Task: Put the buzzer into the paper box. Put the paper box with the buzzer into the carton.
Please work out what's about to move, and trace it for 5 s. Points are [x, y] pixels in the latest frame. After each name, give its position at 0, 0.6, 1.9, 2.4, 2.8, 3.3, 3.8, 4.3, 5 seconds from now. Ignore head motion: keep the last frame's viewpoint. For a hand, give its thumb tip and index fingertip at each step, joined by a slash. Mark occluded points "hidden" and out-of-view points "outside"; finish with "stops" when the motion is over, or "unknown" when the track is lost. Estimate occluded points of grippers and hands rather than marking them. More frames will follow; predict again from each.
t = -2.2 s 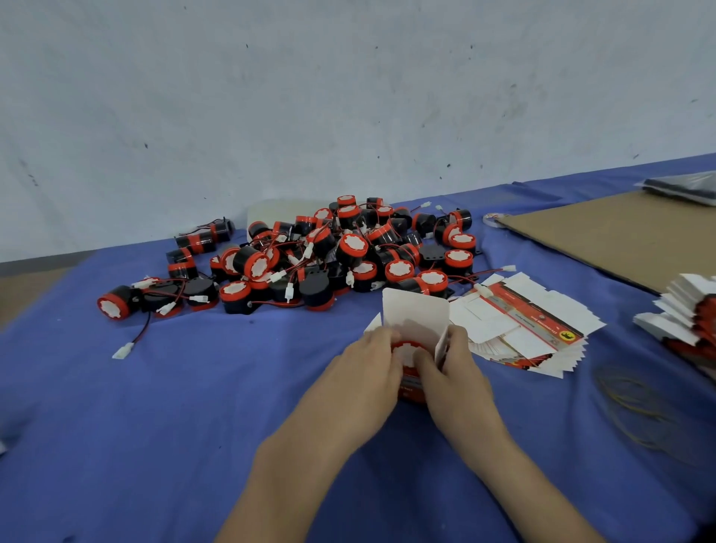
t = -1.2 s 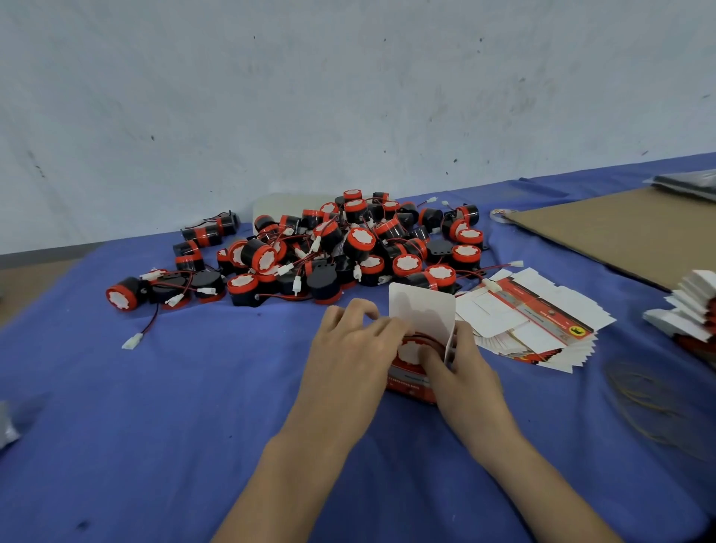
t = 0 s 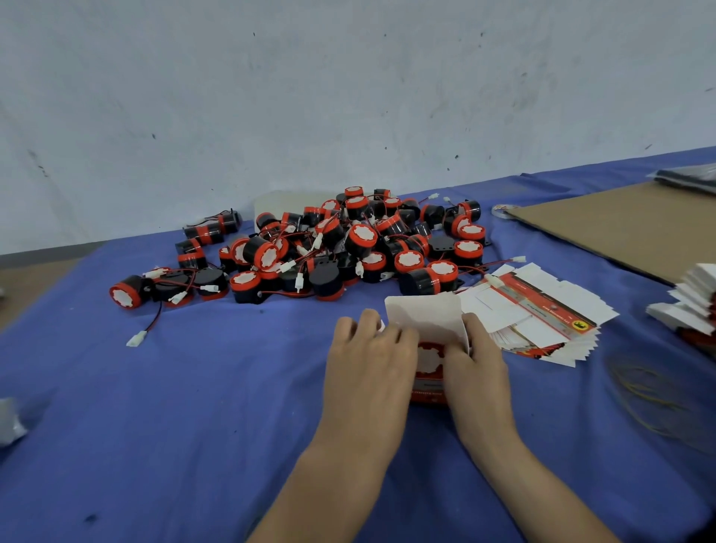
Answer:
red and white paper box: [427, 358] [425, 358] [424, 374] [420, 380] [420, 385] [420, 385] [418, 385] [457, 353] hidden
left hand: [385, 385]/[403, 366] [393, 390]/[422, 357] [371, 347]/[405, 345] [411, 392]/[415, 356] [405, 366]/[411, 352] [400, 389]/[411, 365] [402, 401]/[406, 383] [427, 335]/[437, 329] unknown
right hand: [454, 351]/[432, 329] [449, 345]/[432, 329] [452, 351]/[430, 351] [435, 397]/[426, 364] [444, 375]/[424, 350] [440, 407]/[421, 373] [443, 411]/[419, 379] [479, 316]/[457, 323] [619, 328]/[594, 306]

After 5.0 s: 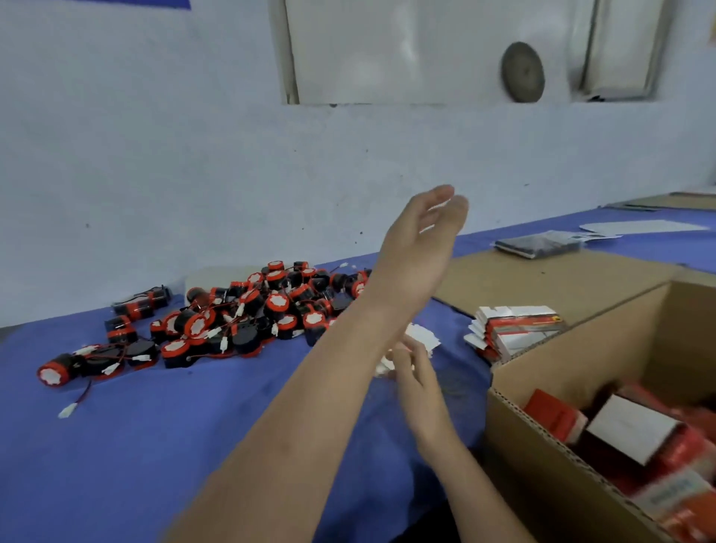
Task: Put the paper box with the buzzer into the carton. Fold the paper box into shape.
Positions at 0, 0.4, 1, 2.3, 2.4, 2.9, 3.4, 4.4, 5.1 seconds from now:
red and white paper box: [396, 341] [396, 341] [391, 342] [377, 343] [355, 351] [305, 369] [284, 357] [283, 364] [300, 374]
left hand: [460, 197]/[461, 185] [302, 338]/[298, 327] [326, 322]/[322, 310] [358, 344]/[356, 332] [348, 360]/[356, 327] [323, 362]/[329, 343] [238, 330]/[289, 329] [280, 335]/[290, 325] [284, 329]/[307, 331]
right hand: [397, 346]/[387, 336] [377, 353]/[377, 331] [381, 355]/[403, 340] [408, 318]/[418, 306] [379, 314]/[393, 301] [312, 334]/[322, 317] [295, 335]/[294, 326] [290, 344]/[279, 326] [307, 343]/[293, 334]

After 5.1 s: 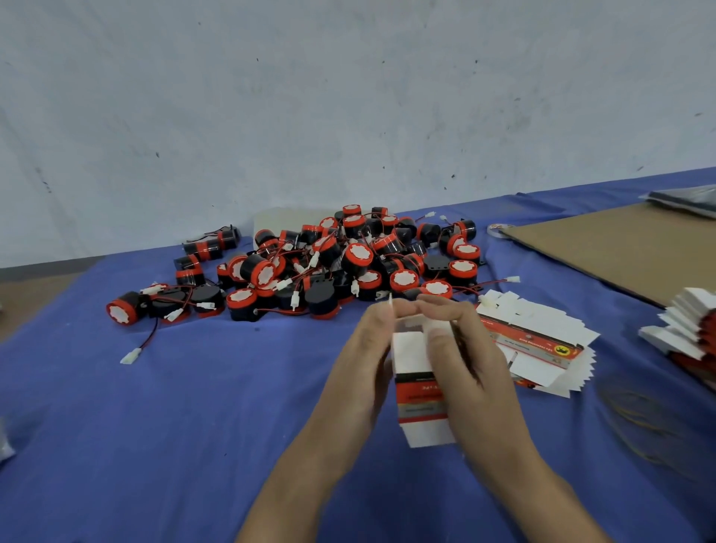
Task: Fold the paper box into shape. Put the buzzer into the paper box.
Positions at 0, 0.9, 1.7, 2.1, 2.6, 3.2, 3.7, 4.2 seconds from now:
red and white paper box: [421, 378] [414, 372] [404, 362] [353, 350] [384, 361] stops
red and black buzzer: [321, 298] [321, 298] [321, 298] [321, 298] [321, 298] [321, 298] [291, 255] hidden
red and white paper box: [529, 340] [529, 340] [529, 340] [529, 340] [497, 341] [524, 343] [518, 347] [518, 347]
left hand: [400, 304]/[431, 308] [435, 349]/[429, 308] [399, 333]/[431, 344] [356, 385]/[391, 358] [347, 314]/[360, 290] [313, 306]/[298, 284] [316, 248]/[297, 246] [406, 346]/[397, 248]
right hand: [432, 328]/[409, 311] [410, 366]/[418, 311] [436, 355]/[434, 299] [471, 347]/[489, 303] [495, 359]/[503, 341] [457, 342]/[454, 313] [487, 318]/[480, 290] [397, 317]/[377, 279]

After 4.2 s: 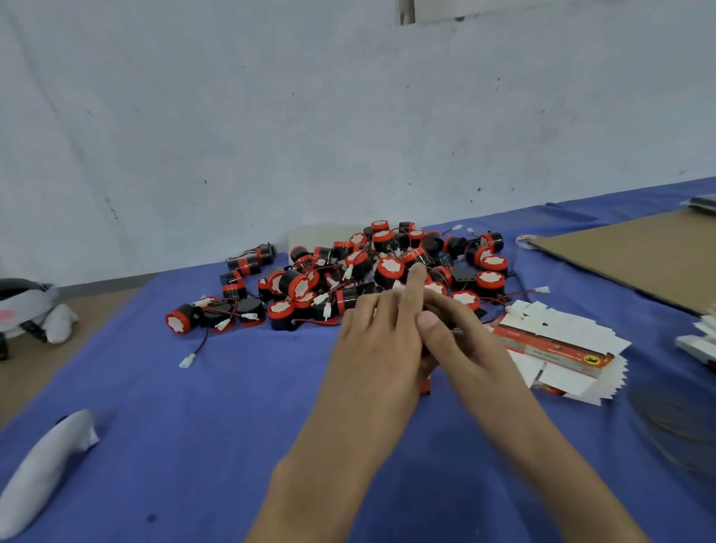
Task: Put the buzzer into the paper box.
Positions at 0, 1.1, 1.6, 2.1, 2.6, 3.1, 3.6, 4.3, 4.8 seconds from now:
red and white paper box: [425, 383] [425, 383] [425, 383] [425, 383] [395, 372] [402, 374] [417, 371] stops
red and black buzzer: hidden [463, 338] [454, 317] [381, 325] [389, 336] [389, 342] [412, 359] [414, 371] [414, 371]
left hand: [433, 349]/[423, 261] [425, 313]/[439, 329] [433, 316]/[459, 315] [363, 306]/[363, 314] [374, 313]/[365, 313] [371, 320]/[378, 341] [400, 347]/[392, 351] [384, 373]/[404, 347] [383, 361]/[396, 347]
right hand: [424, 321]/[406, 289] [487, 346]/[459, 309] [439, 353]/[469, 287] [420, 376]/[453, 311] [400, 381]/[433, 315] [395, 396]/[417, 351] [403, 400]/[425, 357] [419, 390]/[447, 335] [418, 395]/[442, 334]

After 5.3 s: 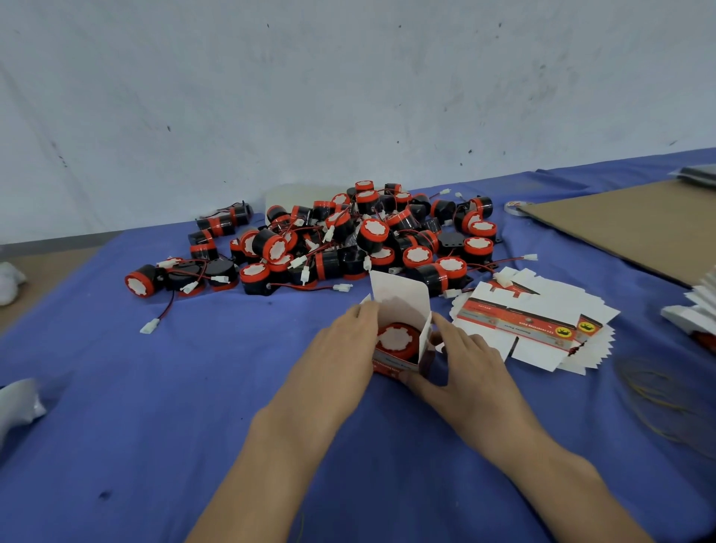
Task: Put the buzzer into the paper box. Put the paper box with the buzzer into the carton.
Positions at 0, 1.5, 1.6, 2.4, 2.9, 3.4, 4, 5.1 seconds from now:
red and white paper box: [399, 341] [391, 351] [392, 356] [391, 357] [387, 360] [387, 363] [385, 364] hidden
left hand: [354, 338]/[376, 313] [373, 337]/[374, 305] [372, 335]/[381, 325] [384, 359]/[391, 331] [373, 347]/[389, 333] [367, 357]/[391, 342] [381, 365]/[388, 351] outside
right hand: [399, 368]/[423, 308] [413, 367]/[406, 345] [412, 367]/[422, 356] [415, 365]/[397, 334] [420, 353]/[399, 339] [418, 361]/[397, 348] [419, 370]/[395, 356] [569, 320]/[557, 306]

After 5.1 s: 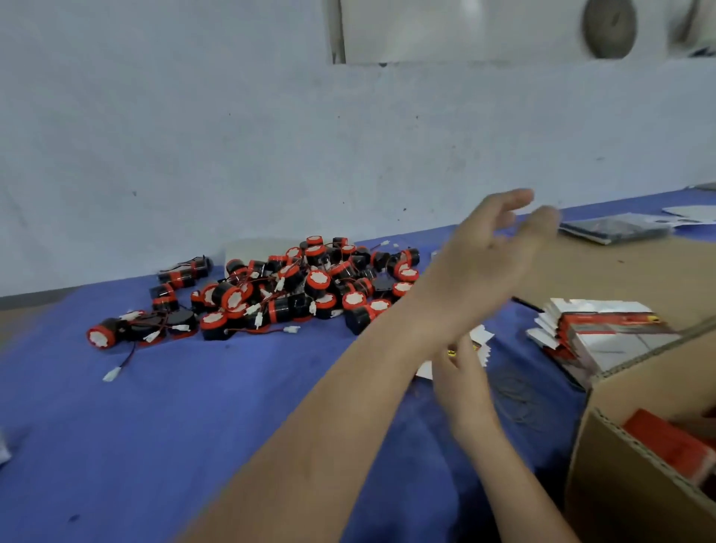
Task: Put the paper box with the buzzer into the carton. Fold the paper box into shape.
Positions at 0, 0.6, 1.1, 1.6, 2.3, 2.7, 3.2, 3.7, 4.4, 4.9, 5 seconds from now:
red and white paper box: [456, 353] [424, 351] [373, 373] [355, 382] [357, 339] [316, 342] [344, 366] [350, 380] [366, 370] stops
left hand: [553, 209]/[540, 192] [395, 363]/[388, 341] [362, 386]/[384, 352] [342, 367]/[321, 317] [308, 324]/[313, 314] [263, 305]/[271, 299] [285, 307]/[319, 310] [308, 340]/[310, 337] [323, 337]/[329, 319] [325, 350]/[330, 321] [326, 349]/[330, 319]
right hand: [438, 340]/[431, 331] [428, 351]/[442, 334] [359, 322]/[383, 298] [339, 322]/[330, 307] [302, 336]/[346, 286] [326, 308]/[323, 287] [300, 339]/[302, 308] [304, 346]/[305, 318] [316, 351]/[328, 311] [301, 355]/[320, 304] [303, 357]/[321, 305]

